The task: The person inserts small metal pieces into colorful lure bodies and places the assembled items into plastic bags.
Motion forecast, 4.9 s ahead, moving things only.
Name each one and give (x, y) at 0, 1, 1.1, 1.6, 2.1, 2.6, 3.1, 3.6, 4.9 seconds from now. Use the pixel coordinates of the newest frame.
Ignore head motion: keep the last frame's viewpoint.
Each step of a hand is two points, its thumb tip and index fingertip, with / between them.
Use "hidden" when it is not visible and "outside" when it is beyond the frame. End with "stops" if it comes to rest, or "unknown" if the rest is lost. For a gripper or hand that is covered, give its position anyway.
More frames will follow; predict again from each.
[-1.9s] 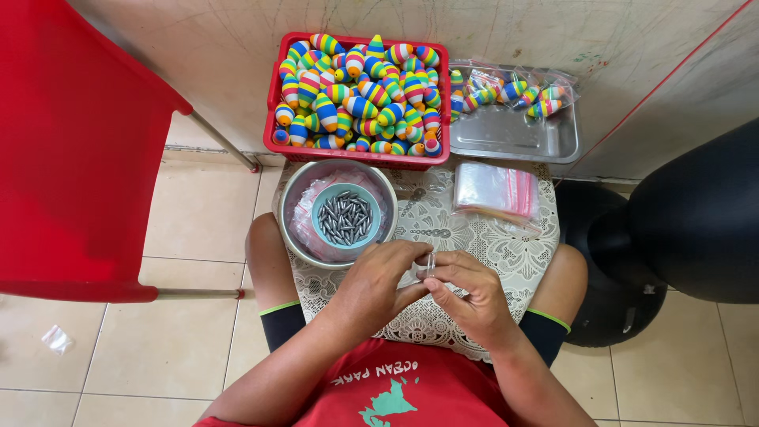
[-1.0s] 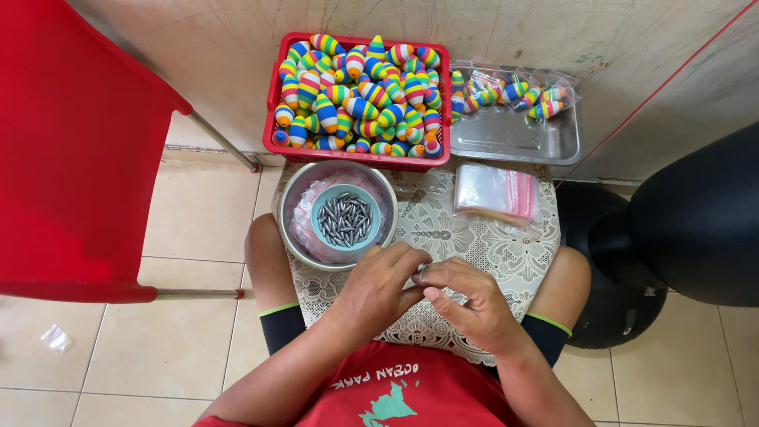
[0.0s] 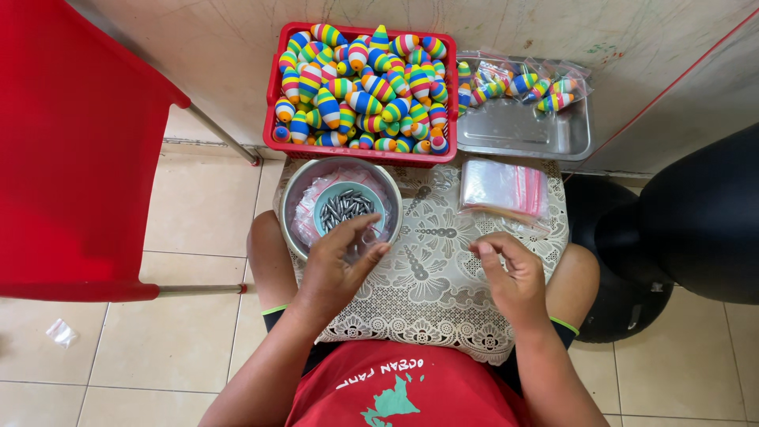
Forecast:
small clear zip bag: (365, 240) (360, 233) (360, 233) (360, 233) (371, 237) (401, 248) (417, 253) (424, 249) (425, 238)
rainbow-striped lure body: (327, 108) (327, 108) (327, 109) (366, 115) (418, 122) (467, 220) (449, 237) (442, 244) (419, 239)
left hand: (388, 247)/(381, 216) (378, 244)/(365, 219) (378, 244)/(365, 219) (378, 244)/(366, 219) (394, 253)/(378, 223) (427, 254)/(411, 219) (443, 262)/(431, 226) (443, 262)/(437, 227) (432, 257)/(416, 215)
right hand: (486, 244)/(472, 249) (322, 124)/(329, 84) (315, 124)/(315, 82) (314, 116)/(313, 81) (407, 139)/(409, 102) (472, 234)/(490, 211) (454, 248)/(478, 229) (436, 260)/(466, 237) (450, 249)/(443, 251)

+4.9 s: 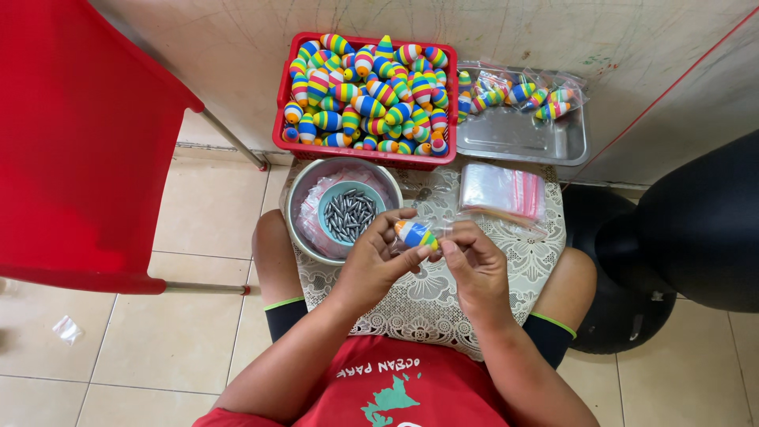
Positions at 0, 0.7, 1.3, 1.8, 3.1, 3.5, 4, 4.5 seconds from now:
small clear zip bag: (422, 234) (420, 242) (425, 246) (434, 248) (422, 251) stops
rainbow-striped lure body: (416, 235) (415, 246) (423, 253) (430, 254) (422, 257) (422, 261) (423, 264) (417, 261)
left hand: (428, 251)/(414, 212) (413, 241)/(407, 224) (422, 239)/(429, 233) (428, 243)/(428, 245) (426, 239)/(427, 245) (428, 244)/(426, 245) (426, 245)/(424, 248) (418, 238)/(418, 250)
right hand: (446, 244)/(439, 246) (445, 249)/(436, 250) (444, 253)/(444, 261) (429, 257)/(445, 229) (433, 247)/(430, 243) (429, 251)/(430, 252) (432, 253)/(431, 254) (429, 256)/(429, 262)

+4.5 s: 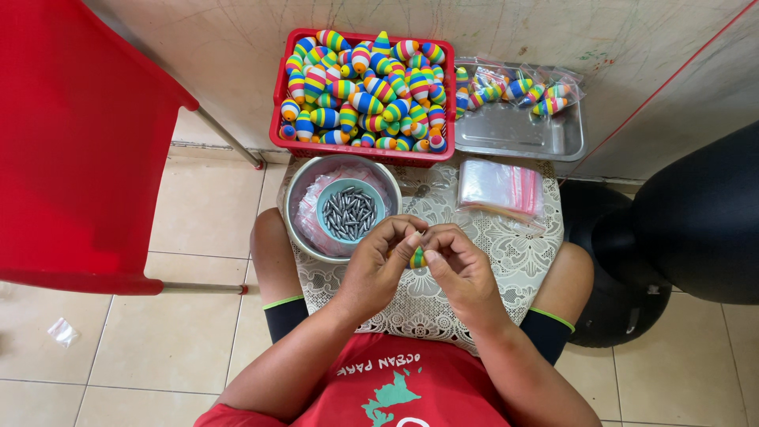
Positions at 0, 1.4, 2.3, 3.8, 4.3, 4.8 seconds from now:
small clear zip bag: (419, 251) (414, 246) (432, 220) (500, 96) stops
rainbow-striped lure body: (416, 257) (408, 248) (431, 222) (498, 99) stops
left hand: (417, 235)/(417, 246) (411, 233)/(407, 239) (405, 232)/(404, 213) (383, 215)/(386, 211) (352, 208)/(354, 200) (305, 198)/(303, 194)
right hand: (427, 253)/(427, 258) (436, 262)/(439, 246) (456, 221)/(450, 224) (497, 104)/(509, 88) (496, 115)/(520, 70) (484, 182)/(501, 151)

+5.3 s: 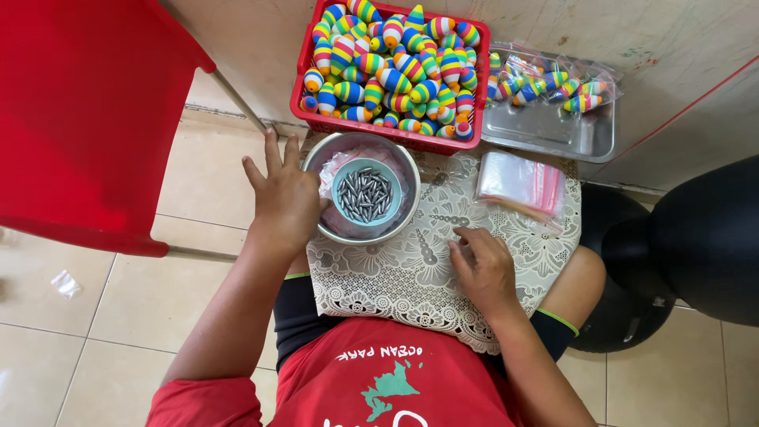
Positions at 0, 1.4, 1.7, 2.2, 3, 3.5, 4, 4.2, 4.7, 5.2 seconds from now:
small clear zip bag: (327, 184) (341, 148) (368, 158) (444, 204) (461, 214) (455, 227) (457, 235) (452, 250) (455, 238) (458, 240)
left hand: (325, 203)/(315, 187) (319, 146)/(317, 139) (347, 159)/(348, 147) (443, 214)/(434, 214) (436, 232)/(425, 206) (460, 244)/(466, 198) (469, 259)/(472, 212) (468, 263)/(480, 225) (461, 252)/(472, 216) (458, 257)/(477, 220)
right hand: (453, 240)/(455, 229) (452, 238)/(450, 236) (453, 237)/(449, 234) (455, 225)/(455, 221) (496, 222)/(493, 220) (469, 226)/(466, 228) (480, 224)/(470, 247) (469, 227)/(475, 263) (488, 240)/(501, 220) (466, 240)/(476, 233)

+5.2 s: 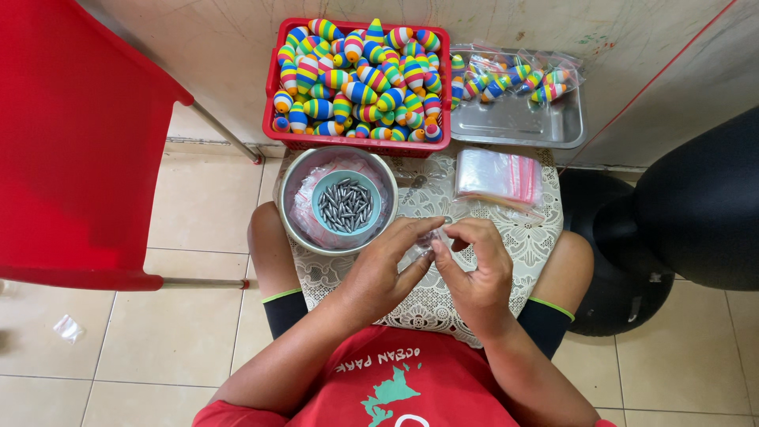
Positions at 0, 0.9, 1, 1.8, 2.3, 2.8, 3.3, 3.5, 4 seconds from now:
small clear zip bag: (429, 240) (426, 241) (426, 243) (423, 246) (424, 243) (435, 218) (426, 237) (423, 240) (418, 241)
left hand: (432, 255)/(445, 218) (418, 238)/(424, 239) (417, 239)/(423, 241) (413, 242)/(413, 247) (411, 239)/(407, 243) (384, 210)/(376, 201) (436, 236)/(435, 217) (432, 242)/(433, 222) (433, 241)/(431, 221)
right hand: (438, 239)/(446, 231) (436, 253)/(438, 243) (439, 256)/(436, 250) (436, 266)/(432, 254) (445, 260)/(436, 251) (457, 239)/(450, 237) (430, 253)/(419, 236) (427, 252)/(416, 240) (424, 250)/(413, 243)

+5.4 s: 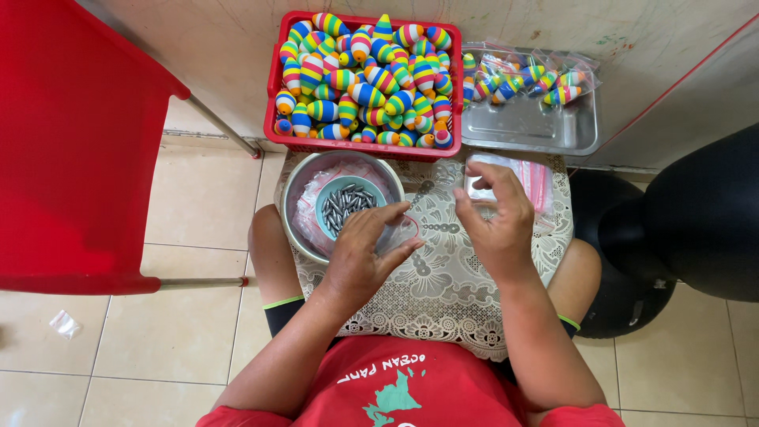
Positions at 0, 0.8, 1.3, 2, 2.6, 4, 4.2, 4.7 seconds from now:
small clear zip bag: (397, 234) (397, 228) (399, 229) (396, 228) (395, 224) (413, 227) stops
rainbow-striped lure body: hidden hidden (396, 103) (418, 127) (458, 177) (422, 226) (422, 226) (414, 226)
left hand: (419, 244)/(408, 206) (417, 240)/(408, 208) (418, 240)/(408, 208) (417, 239)/(406, 208) (420, 232)/(405, 199) (437, 234)/(433, 202) (435, 235)/(436, 205) (430, 238)/(408, 177)
right hand: (459, 190)/(469, 166) (404, 114)/(389, 87) (405, 114)/(396, 71) (415, 139)/(427, 118) (462, 190)/(475, 162) (421, 238)/(443, 220) (422, 234)/(438, 216) (443, 226)/(438, 223)

